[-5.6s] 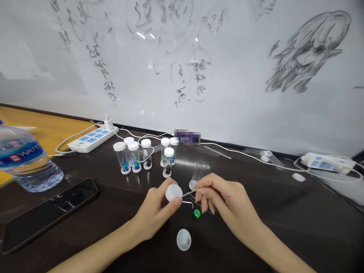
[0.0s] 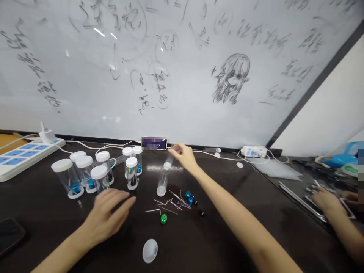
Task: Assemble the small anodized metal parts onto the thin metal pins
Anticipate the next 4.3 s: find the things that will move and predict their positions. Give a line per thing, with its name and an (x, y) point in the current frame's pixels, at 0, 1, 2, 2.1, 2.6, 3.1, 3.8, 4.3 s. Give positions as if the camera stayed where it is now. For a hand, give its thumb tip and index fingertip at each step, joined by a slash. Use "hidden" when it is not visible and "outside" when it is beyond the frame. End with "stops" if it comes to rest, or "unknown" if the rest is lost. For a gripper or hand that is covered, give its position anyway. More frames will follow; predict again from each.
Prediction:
silver hex key: (153, 211) (153, 211) (150, 208) (152, 209) (145, 205) (147, 210) stops
bent metal pin with pink tip: hidden hidden hidden hidden hidden (172, 206) (166, 217) (163, 219)
right hand: (171, 151)/(173, 152) (161, 229)/(161, 217) (178, 211)/(178, 214) (174, 217)/(173, 217) (173, 214)/(172, 212) (180, 209)/(175, 212) (169, 213)/(169, 217) (166, 213)/(166, 218)

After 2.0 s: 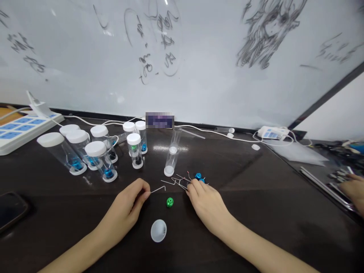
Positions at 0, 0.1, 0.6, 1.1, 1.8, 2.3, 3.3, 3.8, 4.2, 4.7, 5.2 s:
white-capped clear tube with blue part: (102, 162) (102, 162) (102, 162) (102, 162) (102, 162) (102, 162) (102, 162) (102, 162) (102, 162) (71, 158) (44, 167)
bent metal pin with pink tip: hidden hidden hidden (182, 187) (176, 201) (173, 202) (175, 208) stops
left hand: (149, 192)/(148, 199) (150, 193)/(149, 201) (144, 187)/(144, 193) (145, 189)/(145, 195) (151, 193)/(149, 195) (152, 193)/(150, 194) (57, 128)/(69, 126) (68, 133)/(66, 122) (81, 138)/(83, 130) (74, 142)/(70, 134) (47, 157)/(55, 144)
right hand: (188, 192)/(188, 195) (185, 200)/(183, 199) (183, 196)/(182, 193) (191, 191)/(184, 193) (180, 196)/(180, 200) (176, 195)/(176, 201) (147, 136)/(145, 139) (136, 143)/(132, 137) (66, 150)/(91, 133) (113, 140)/(112, 133) (94, 137)/(95, 130)

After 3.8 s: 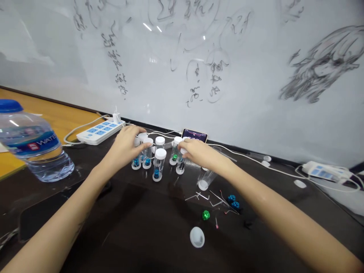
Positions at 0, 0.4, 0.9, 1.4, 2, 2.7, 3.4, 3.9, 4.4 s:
white-capped clear tube with blue part: (159, 165) (159, 165) (145, 158) (135, 162) (121, 159) (128, 162) stops
white-capped clear tube with black part: (160, 144) (160, 144) (160, 144) (158, 153) (154, 158) (153, 160) (142, 162) (134, 164) (133, 164)
white-capped clear tube with blue part: (168, 146) (168, 146) (168, 146) (168, 146) (168, 146) (167, 147) (167, 147) (165, 135) (163, 161)
left hand: (149, 142)/(148, 133) (152, 146)/(153, 140) (151, 148)/(148, 142) (139, 156)/(141, 147) (121, 150)/(122, 146) (156, 156)/(160, 149) unknown
right hand: (184, 156)/(181, 151) (150, 153)/(160, 144) (170, 151)/(169, 145) (157, 146)/(158, 140) (158, 126)/(159, 129) unknown

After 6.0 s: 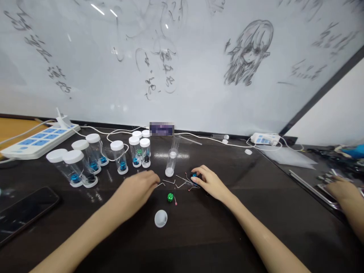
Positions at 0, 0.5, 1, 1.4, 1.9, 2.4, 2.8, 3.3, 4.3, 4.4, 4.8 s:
green anodized part: (170, 197) (170, 197) (170, 197) (170, 197) (170, 197) (170, 197) (170, 197) (170, 197) (157, 199) stops
silver hex key: (160, 185) (160, 184) (160, 190) (161, 189) (165, 183) (167, 198) (176, 220) (177, 234) (174, 203) (173, 208) (170, 214)
bent metal pin with pink tip: (175, 200) (175, 200) (175, 200) (175, 200) (175, 200) (175, 200) (174, 194) (172, 187) (163, 190) stops
left hand: (155, 183)/(158, 185) (153, 188)/(157, 188) (149, 188)/(155, 191) (151, 189)/(154, 195) (164, 187)/(160, 193) (163, 192)/(165, 198) (162, 198)/(169, 201) (173, 200)/(173, 198) (149, 214)/(151, 200) (151, 225)/(149, 210) (160, 225)/(164, 216)
right hand: (194, 177)/(192, 173) (196, 176)/(193, 176) (190, 184)/(188, 188) (196, 175)/(190, 177) (179, 192)/(173, 186) (193, 197)/(184, 188) (186, 226)/(181, 227) (177, 228)/(176, 229) (177, 197)/(171, 198) (176, 199)/(169, 203) (175, 201)/(173, 213)

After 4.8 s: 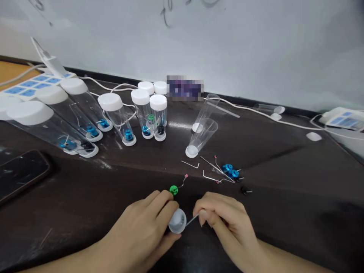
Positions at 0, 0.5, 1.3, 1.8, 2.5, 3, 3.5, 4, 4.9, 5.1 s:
white plastic cap holding screws: (177, 221) (176, 230) (177, 231) (178, 231) (177, 231) (171, 219) (172, 218) (174, 219) (173, 217) (172, 212)
silver hex key: (193, 219) (185, 232) (185, 232) (186, 230) (186, 231) (181, 219) (179, 218) (183, 216) stops
left hand: (177, 229)/(182, 217) (170, 234)/(175, 235) (173, 236)/(176, 235) (174, 236)/(176, 236) (175, 235)/(175, 236) (171, 223)/(170, 221) (173, 225)/(168, 220) (166, 223)/(171, 225) (168, 222)/(170, 225) (171, 219)/(173, 216)
right hand: (206, 209)/(200, 227) (197, 227)/(185, 236) (197, 225)/(186, 237) (198, 224)/(187, 234) (198, 226)/(186, 234) (193, 224)/(183, 225) (195, 224)/(185, 222) (194, 225)/(187, 225) (191, 223)/(186, 226) (193, 220)/(187, 224)

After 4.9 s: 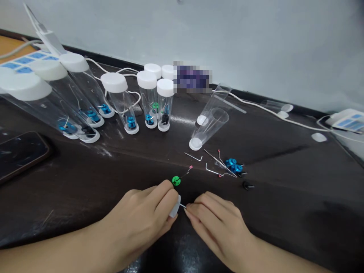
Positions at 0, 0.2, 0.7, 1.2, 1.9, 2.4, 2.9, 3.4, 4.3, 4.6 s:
green anodized part: (176, 180) (176, 180) (176, 180) (176, 180) (178, 182) (177, 190) (179, 181) (179, 186) (179, 190) (179, 193)
silver hex key: (183, 206) (184, 204) (185, 204) (202, 188) (191, 188) (191, 191) (191, 190) (189, 191) (189, 195) (189, 198)
bent metal pin with pink tip: (188, 172) (188, 172) (188, 172) (188, 172) (176, 157) (168, 174) (183, 160) (187, 168) (195, 183) (197, 193)
left hand: (170, 211)/(172, 214) (173, 208)/(175, 206) (182, 214)/(177, 203) (179, 198)/(172, 181) (180, 183)/(184, 183) (185, 197)/(181, 190) (181, 184)/(189, 178) (187, 198)/(179, 186) (183, 196)/(187, 192) (185, 200)/(186, 199)
right hand: (193, 213)/(188, 216) (195, 210)/(189, 214) (198, 206)/(193, 212) (210, 192)/(205, 192) (201, 194)/(199, 204) (201, 198)/(197, 206) (201, 197)/(198, 206) (199, 200)/(194, 206) (199, 204)/(194, 211) (199, 209)/(193, 213)

